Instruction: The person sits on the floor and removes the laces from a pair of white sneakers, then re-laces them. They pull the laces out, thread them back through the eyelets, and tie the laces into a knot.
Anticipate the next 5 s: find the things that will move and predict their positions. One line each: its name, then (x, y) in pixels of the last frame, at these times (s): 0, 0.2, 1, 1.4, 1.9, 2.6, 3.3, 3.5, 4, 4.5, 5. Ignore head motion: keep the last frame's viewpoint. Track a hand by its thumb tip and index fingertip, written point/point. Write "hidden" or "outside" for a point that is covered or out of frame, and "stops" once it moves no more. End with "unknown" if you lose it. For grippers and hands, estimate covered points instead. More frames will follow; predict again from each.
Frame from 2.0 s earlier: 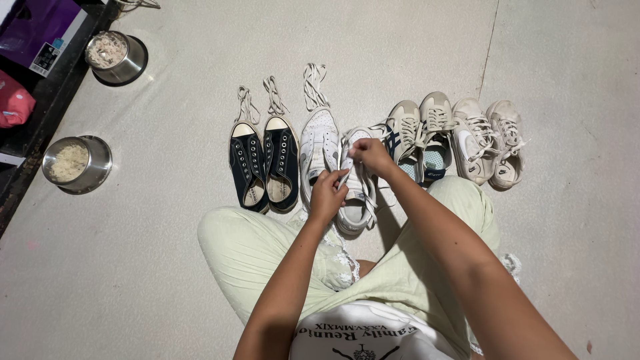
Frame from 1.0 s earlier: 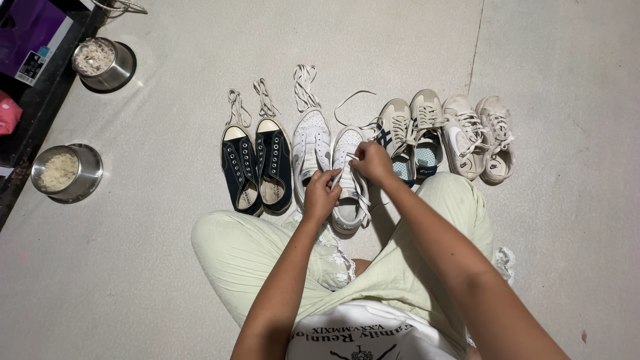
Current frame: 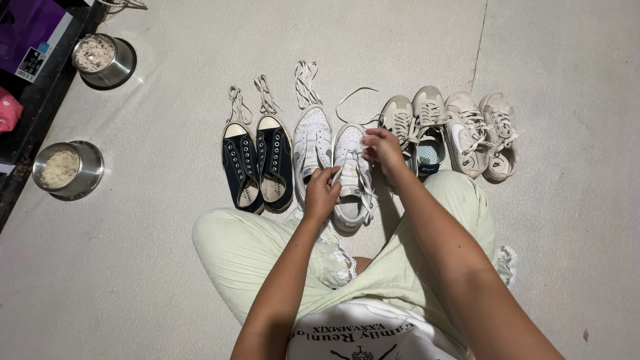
white shoelace: (361, 156) (362, 156) (365, 153) (362, 152) (365, 148) (365, 142) (358, 151) (359, 149) (371, 134) (365, 142) (368, 132)
right hand: (371, 140)/(368, 134) (367, 151)/(368, 146) (372, 142)/(375, 134) (365, 144)/(368, 147) (375, 133)/(378, 129) (375, 118)/(373, 121) (358, 153)/(363, 155) (360, 148)/(362, 150) (385, 113)/(383, 115) (359, 151)/(363, 152) (379, 124)/(376, 124)

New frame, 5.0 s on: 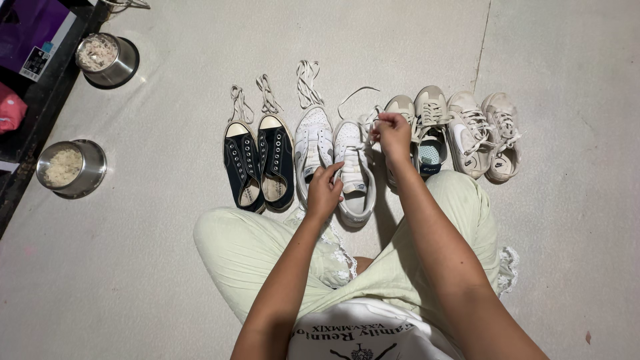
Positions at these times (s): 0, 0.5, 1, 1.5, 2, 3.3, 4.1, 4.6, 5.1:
white shoelace: (368, 130) (364, 136) (369, 127) (363, 145) (363, 160) (363, 163) (362, 164) (365, 154) (362, 169)
right hand: (379, 122)/(377, 122) (361, 149)/(365, 151) (376, 137)/(376, 118) (362, 150)/(364, 152) (363, 160)/(359, 155) (350, 157)/(350, 151) (351, 153)/(351, 149) (369, 131)/(367, 122) (351, 148)/(346, 141)

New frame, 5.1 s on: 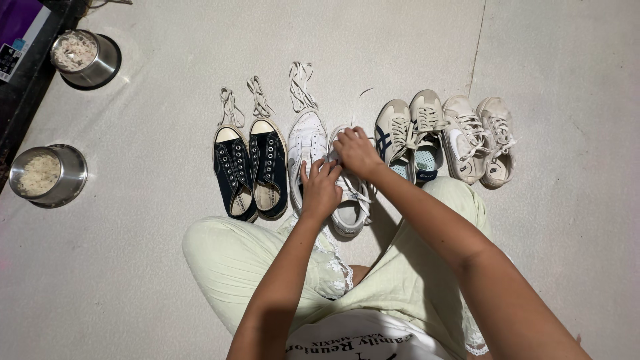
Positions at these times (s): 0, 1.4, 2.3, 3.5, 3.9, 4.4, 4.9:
white shoelace: (356, 174) (364, 145) (363, 144) (358, 154) (360, 163) (356, 146) (356, 152)
right hand: (345, 152)/(340, 145) (382, 130)/(376, 116) (378, 116)/(375, 110) (360, 139)/(353, 118) (345, 155)/(344, 153) (361, 126)/(354, 114) (350, 125)/(346, 121)

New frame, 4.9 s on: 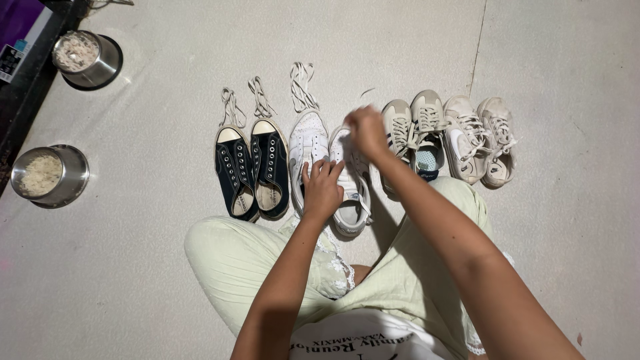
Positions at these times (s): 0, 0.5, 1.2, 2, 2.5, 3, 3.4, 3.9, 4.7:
white shoelace: (357, 152) (363, 149) (375, 136) (376, 134) (365, 134) (376, 133) (366, 131) stops
right hand: (351, 126)/(346, 122) (361, 156)/(360, 150) (391, 125)/(388, 108) (411, 100)/(410, 99) (358, 154)/(356, 150) (405, 100)/(405, 102) (362, 147)/(356, 135) (378, 120)/(376, 121) (362, 148)/(363, 147)

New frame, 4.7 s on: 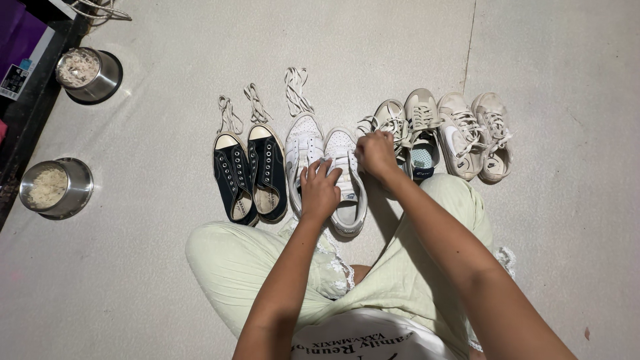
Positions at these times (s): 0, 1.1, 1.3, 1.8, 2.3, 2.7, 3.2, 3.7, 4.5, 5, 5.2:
white shoelace: (364, 130) (365, 126) (366, 129) (355, 155) (353, 166) (339, 148) (342, 182) (324, 153) (328, 178) (318, 178) (322, 180)
left hand: (332, 188)/(339, 171) (333, 188)/(340, 171) (333, 187)/(341, 169) (355, 167)/(346, 143) (293, 172)/(299, 179) (189, 166)/(194, 160) (333, 165)/(335, 173) (173, 166)/(186, 172) (232, 155)/(207, 146) (315, 150)/(314, 131) (307, 142)/(305, 124)
right hand: (358, 149)/(360, 149) (371, 151)/(369, 139) (370, 152)/(367, 149) (362, 149)/(355, 141) (419, 140)/(415, 138) (460, 131)/(459, 122) (356, 168)/(357, 168) (470, 132)/(468, 145) (437, 134)/(426, 128) (336, 155)/(322, 160) (330, 168)/(317, 175)

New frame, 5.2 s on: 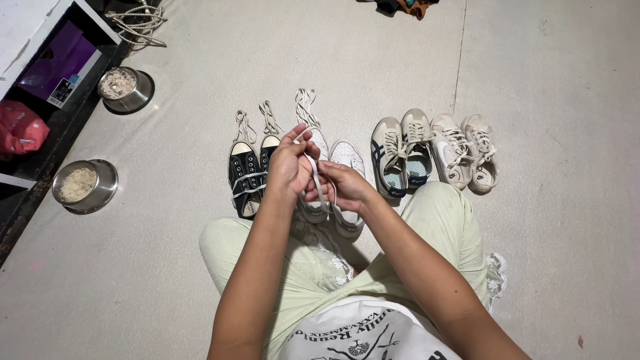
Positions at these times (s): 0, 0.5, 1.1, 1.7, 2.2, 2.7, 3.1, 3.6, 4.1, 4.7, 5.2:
white shoelace: (315, 174) (311, 173) (304, 172) (324, 171) (349, 149) (340, 153) (339, 166) (338, 178) (328, 179) (338, 181) (346, 202)
left hand: (304, 141)/(303, 126) (288, 135)/(285, 122) (288, 132)/(287, 123) (317, 164)/(333, 169) (229, 156)/(234, 158) (199, 162)/(204, 161) (193, 165)/(201, 160) (309, 161)/(308, 131) (321, 167)/(325, 151) (329, 176)/(329, 177) (341, 198)/(344, 191)
right hand: (322, 162)/(310, 168) (321, 174)/(313, 183) (316, 177)/(314, 189) (355, 179)/(350, 183) (465, 136)/(470, 147) (473, 143)/(477, 150) (470, 150)/(472, 157) (330, 167)/(331, 164) (338, 166)/(335, 171) (347, 163)/(335, 168) (337, 177)/(323, 189)

